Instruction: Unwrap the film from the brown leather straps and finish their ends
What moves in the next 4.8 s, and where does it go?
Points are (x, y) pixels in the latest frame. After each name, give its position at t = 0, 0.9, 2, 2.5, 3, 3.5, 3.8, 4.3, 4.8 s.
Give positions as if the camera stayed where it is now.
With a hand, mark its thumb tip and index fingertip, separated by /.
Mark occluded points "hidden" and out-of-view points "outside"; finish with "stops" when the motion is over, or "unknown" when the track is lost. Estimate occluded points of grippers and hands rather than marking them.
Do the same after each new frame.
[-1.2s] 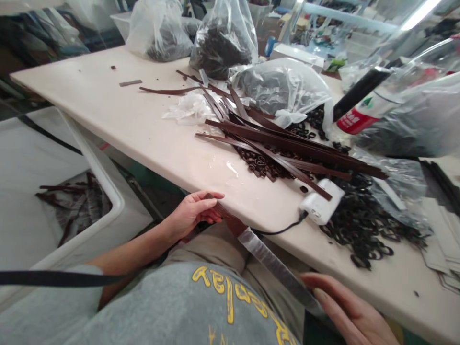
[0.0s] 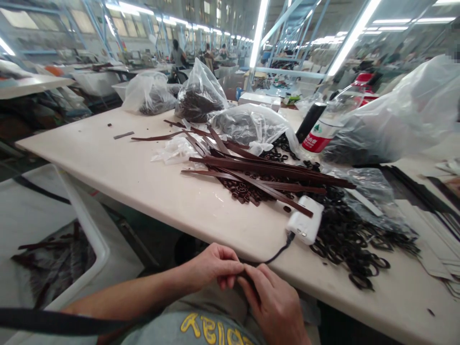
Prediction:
brown leather strap in film sleeve: (248, 278) (287, 266) (282, 256) (269, 258) (260, 254) (258, 256) (255, 254) (260, 254) (451, 281)
small brown leather loop: hidden hidden (261, 235) (255, 239) (261, 249) (251, 242) (264, 260) (266, 259) hidden
left hand: (246, 265)/(236, 275) (242, 190)/(247, 190) (264, 235)/(259, 230) (255, 244)/(253, 236) (261, 257)/(259, 247) (252, 246)/(250, 237) (263, 268)/(262, 258) (266, 268)/(265, 258) (311, 341)/(314, 306)
right hand: (245, 278)/(242, 271) (281, 261)/(278, 268) (276, 248)/(272, 258) (261, 257)/(259, 248) (259, 260)/(256, 269) (259, 269)/(258, 274) (256, 265)/(253, 271) (255, 266)/(255, 268) outside/(426, 291)

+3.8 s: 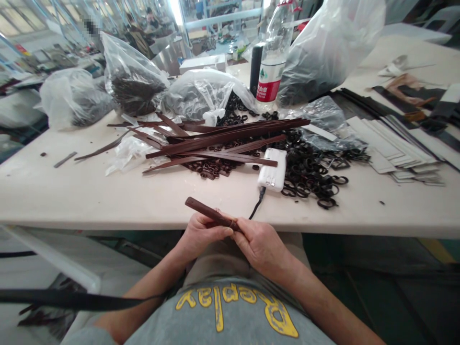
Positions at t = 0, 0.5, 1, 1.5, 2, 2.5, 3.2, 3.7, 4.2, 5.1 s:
brown leather strap in film sleeve: (226, 221) (230, 220) (357, 174) (335, 254) (321, 269) (276, 266) (254, 259) (246, 245) (249, 250) (257, 241)
left hand: (232, 231)/(231, 222) (233, 230)/(234, 221) (277, 274)/(282, 243) (232, 265)/(245, 247) (238, 270)/(245, 272) (250, 276)/(276, 242) (234, 253)/(245, 238) (250, 250)/(246, 255) (243, 249)/(244, 249) (245, 238)/(247, 244)

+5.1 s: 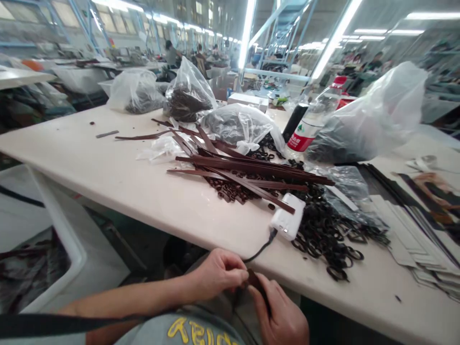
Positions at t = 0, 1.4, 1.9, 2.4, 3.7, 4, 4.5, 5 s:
brown leather strap in film sleeve: (257, 286) hidden hidden (258, 265) (245, 272) (243, 272) (237, 267) (240, 275)
small brown leather loop: hidden (241, 215) (245, 230) (249, 250) (245, 268) (239, 258) (243, 270) (239, 266)
left hand: (246, 276)/(246, 284) (247, 227)/(236, 214) (250, 242)/(239, 235) (250, 265)/(249, 249) (244, 273)/(246, 267) (239, 261)/(239, 257) (241, 268)/(242, 264) (238, 269)/(240, 263)

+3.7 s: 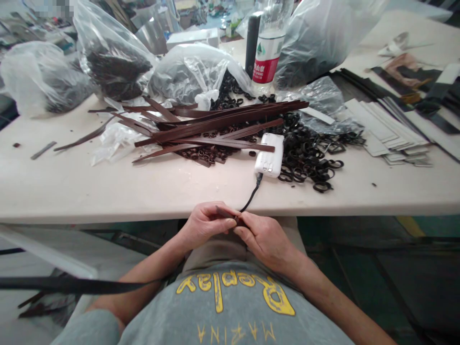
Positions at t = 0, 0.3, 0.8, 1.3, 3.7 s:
small brown leather loop: (236, 218) (228, 213) (235, 221) (232, 219) hidden
left hand: (236, 223)/(238, 217) (227, 215)/(229, 211) (232, 220)/(234, 216) (230, 222)/(233, 216) (170, 204)/(159, 178)
right hand: (236, 226)/(236, 229) (244, 231)/(249, 238) (237, 230)/(244, 238) (248, 241)/(251, 252) unknown

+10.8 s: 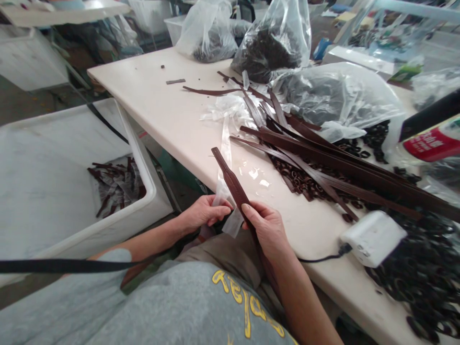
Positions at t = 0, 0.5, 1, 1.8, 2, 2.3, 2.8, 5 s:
brown leather strap: (248, 216) (271, 221) (267, 221) (259, 221) (257, 225) (252, 213) (247, 206) hidden
clear plastic film sleeve: (224, 199) (228, 194) (222, 180) (235, 184) (222, 159) (237, 170) (234, 172) hidden
clear plastic film sleeve: (226, 144) (226, 144) (226, 144) (226, 144) hidden hidden hidden (238, 167)
left hand: (232, 211)/(228, 213) (238, 200)/(229, 207) (236, 178)/(228, 188) (255, 205)/(241, 213) (243, 185)/(232, 194) (251, 205)/(241, 212) (244, 194)/(244, 200) (256, 210)/(260, 212)
right hand: (241, 205)/(237, 206) (268, 218)/(263, 216) unknown

